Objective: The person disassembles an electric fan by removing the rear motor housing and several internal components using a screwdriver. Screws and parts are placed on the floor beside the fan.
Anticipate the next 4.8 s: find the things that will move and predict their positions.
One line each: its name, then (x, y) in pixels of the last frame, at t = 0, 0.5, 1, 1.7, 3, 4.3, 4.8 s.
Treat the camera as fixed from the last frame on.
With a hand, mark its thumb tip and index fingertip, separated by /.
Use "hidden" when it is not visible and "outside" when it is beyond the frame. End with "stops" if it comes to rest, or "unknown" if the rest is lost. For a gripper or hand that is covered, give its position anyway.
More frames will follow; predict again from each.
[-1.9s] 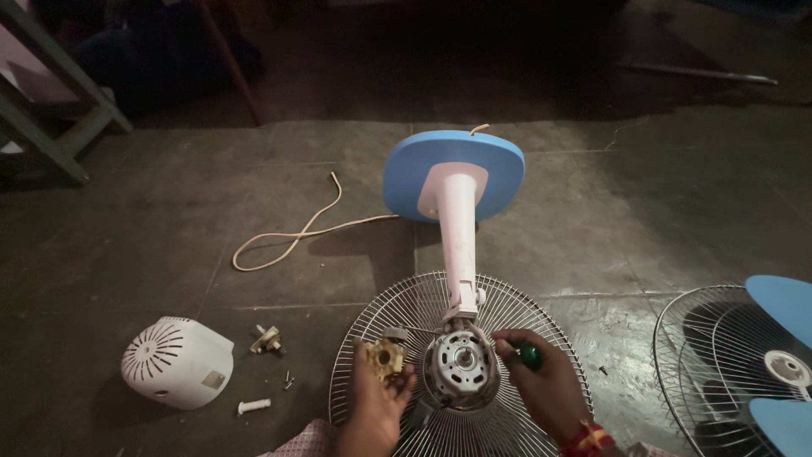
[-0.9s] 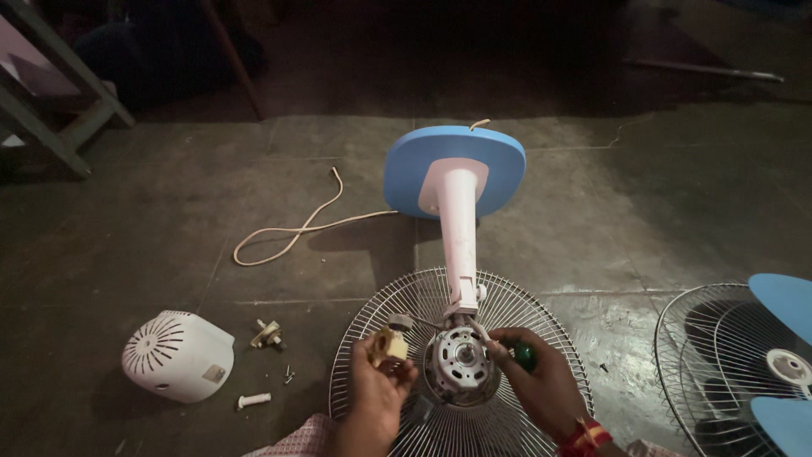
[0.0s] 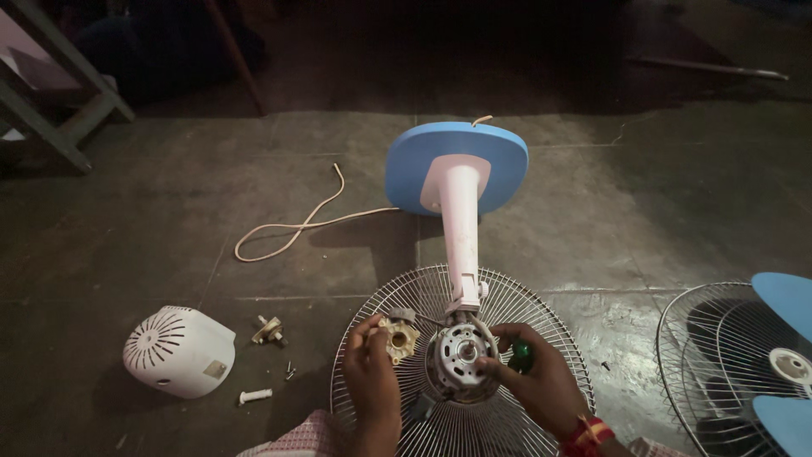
green-handled screwdriver: (520, 353) (522, 356) (529, 349) (525, 368) (552, 335) (546, 346) (521, 361)
small black capacitor: (424, 410) (424, 410) (424, 410) hidden (431, 400) (443, 402) (444, 406)
left hand: (380, 330)/(382, 317) (359, 337)/(374, 330) (367, 318)/(331, 314) (444, 387)/(436, 365) (461, 419)/(441, 411) (471, 410)/(455, 402) (475, 422)/(451, 404)
right hand: (478, 364)/(488, 335) (481, 359)/(489, 335) (500, 349)/(498, 355) (509, 375)/(503, 378) (524, 326)/(524, 342) (555, 315)/(545, 349) (516, 329)/(515, 344)

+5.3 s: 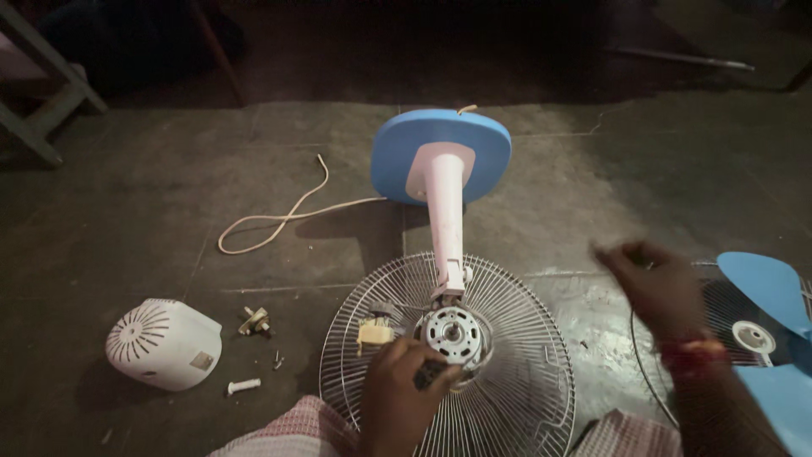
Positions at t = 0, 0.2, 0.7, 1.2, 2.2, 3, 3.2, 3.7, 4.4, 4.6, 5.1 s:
green-handled screwdriver: hidden hidden hidden hidden (450, 365) (443, 356) (437, 360) (459, 358) (559, 342) (530, 327) (517, 325)
cream plastic gearbox: (374, 333) (374, 333) (374, 333) (372, 327) (387, 322) (417, 314) (420, 316) (403, 323) (373, 339) stops
small black capacitor: (429, 374) (419, 373) (405, 383) stops
left hand: (459, 373)/(437, 361) (447, 365)/(434, 355) (313, 341)/(335, 346) (351, 328)/(368, 338) (372, 333)/(402, 333) (397, 337)/(414, 339) (400, 337)/(414, 339) (388, 338)/(400, 353) (339, 329)/(333, 328) (371, 333)/(366, 314) (484, 408)/(469, 370)
right hand: (603, 257)/(609, 265) (575, 336)/(585, 327) (579, 344)/(590, 339) (584, 350)/(590, 356) (413, 367)/(409, 361) (414, 344)/(413, 328) (414, 352)/(411, 329) (429, 338)/(428, 330) (628, 283)/(588, 313) (576, 278)/(555, 313) (554, 284)/(538, 318)

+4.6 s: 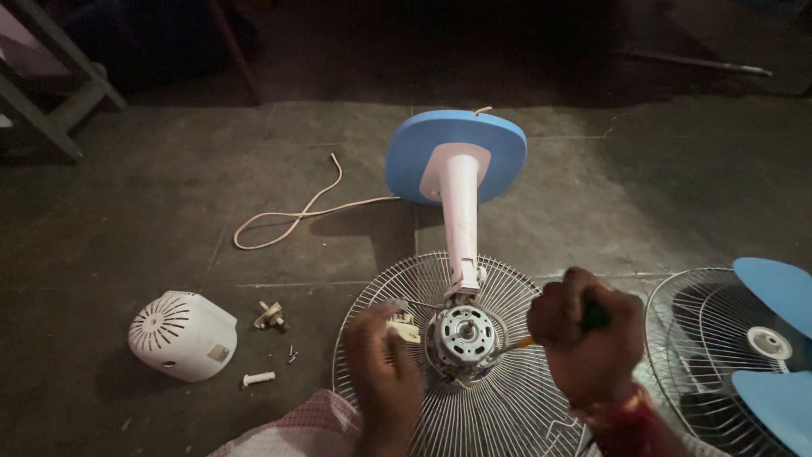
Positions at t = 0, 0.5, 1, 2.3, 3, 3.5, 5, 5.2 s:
green-handled screwdriver: (558, 330) (544, 328) (542, 338) (512, 336) hidden hidden hidden hidden
left hand: (396, 331)/(391, 313) (506, 410)/(490, 372) (501, 414)/(489, 371) (519, 342)/(516, 326) (509, 346)/(511, 326) (519, 340)/(504, 329) (511, 323)/(512, 329) (518, 360)/(511, 333)
right hand: (606, 283)/(584, 316) (583, 288)/(565, 322) (568, 304)/(554, 333) (503, 293)/(497, 282) (507, 273)/(502, 293) (489, 266)/(490, 293) (518, 281)/(504, 314) (508, 280)/(503, 325)

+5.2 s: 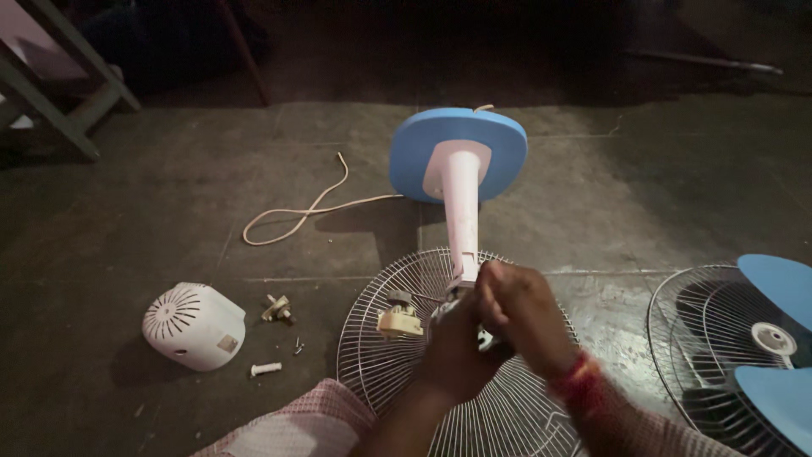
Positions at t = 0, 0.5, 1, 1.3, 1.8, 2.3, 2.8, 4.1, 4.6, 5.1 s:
green-handled screwdriver: hidden (519, 290) (517, 294) (499, 298) (507, 302) (499, 294) (516, 302) (502, 317) (503, 317) (515, 309)
round metal motor housing: hidden (484, 320) (484, 320) hidden hidden hidden hidden (465, 316) stops
left hand: (510, 333)/(504, 308) (505, 321)/(501, 297) (518, 318)/(506, 282) (518, 318)/(508, 290) (512, 313)/(499, 285) (508, 320)/(510, 289) (511, 324)/(499, 301) (476, 353)/(447, 299) stops
right hand: (501, 256)/(496, 300) (500, 301)/(510, 264) (509, 315)/(504, 270) (508, 313)/(507, 275) (512, 316)/(513, 284) (500, 320)/(515, 307) (498, 319)/(518, 281) (478, 321)/(493, 326) (484, 320)/(490, 330) (488, 312)/(498, 323)

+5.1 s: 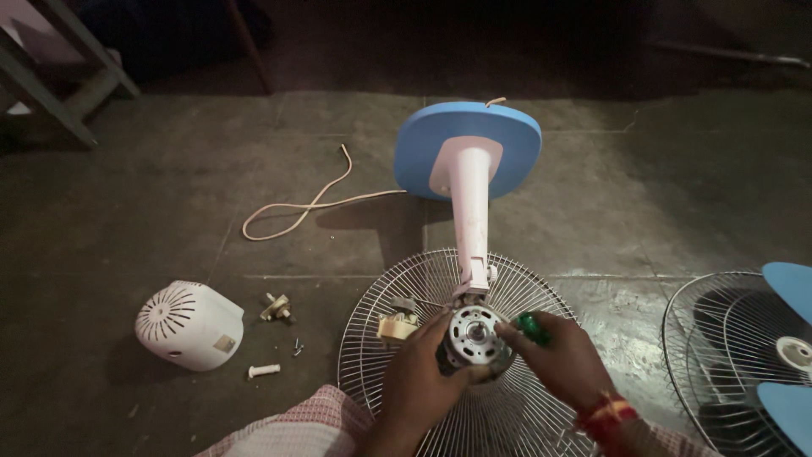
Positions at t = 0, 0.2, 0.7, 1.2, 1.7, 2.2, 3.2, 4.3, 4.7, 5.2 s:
green-handled screwdriver: (529, 328) (525, 330) (519, 333) (523, 318) (524, 313) (523, 317) (513, 335) (542, 265) stops
left hand: (485, 371)/(460, 321) (490, 368)/(452, 308) (482, 367)/(458, 311) (489, 370)/(455, 309) (488, 363)/(456, 307) (437, 327)/(439, 306) (438, 329)/(445, 312) (473, 335)/(457, 307) stops
right hand: (500, 330)/(511, 341) (501, 332)/(521, 357) (495, 334)/(507, 362) (506, 317)/(497, 312) (504, 317)/(499, 327) (500, 320)/(506, 340) (488, 344)/(502, 350) (549, 251)/(555, 219) (543, 253)/(548, 223) (539, 257)/(543, 221)

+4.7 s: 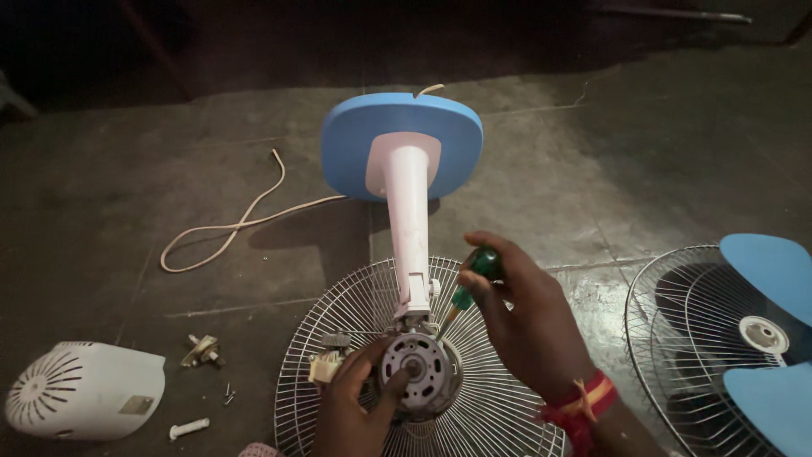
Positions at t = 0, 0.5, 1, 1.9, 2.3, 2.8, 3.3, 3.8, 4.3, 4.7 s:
green-handled screwdriver: (464, 294) (461, 296) (458, 300) (456, 296) (435, 309) (434, 323) (444, 315) (454, 339) (449, 328) (445, 319)
round metal motor housing: (415, 371) (415, 369) (414, 368) (414, 374) (430, 416) stops
left hand: (405, 372)/(391, 337) (407, 371)/(391, 337) (406, 366)/(391, 337) (407, 368)/(391, 336) (431, 345)/(421, 299) (453, 334)/(446, 298) (438, 297)/(450, 278) (480, 342)/(467, 304) (456, 322)/(451, 312) (446, 318)/(453, 279)
right hand: (464, 280)/(469, 241) (459, 286)/(461, 241) (457, 291)/(457, 247) (448, 303)/(448, 249) (436, 326)/(421, 288) (422, 308)/(437, 281) (436, 293)/(434, 261) (437, 251)/(424, 274) (429, 264)/(416, 294) (455, 237)/(444, 224)

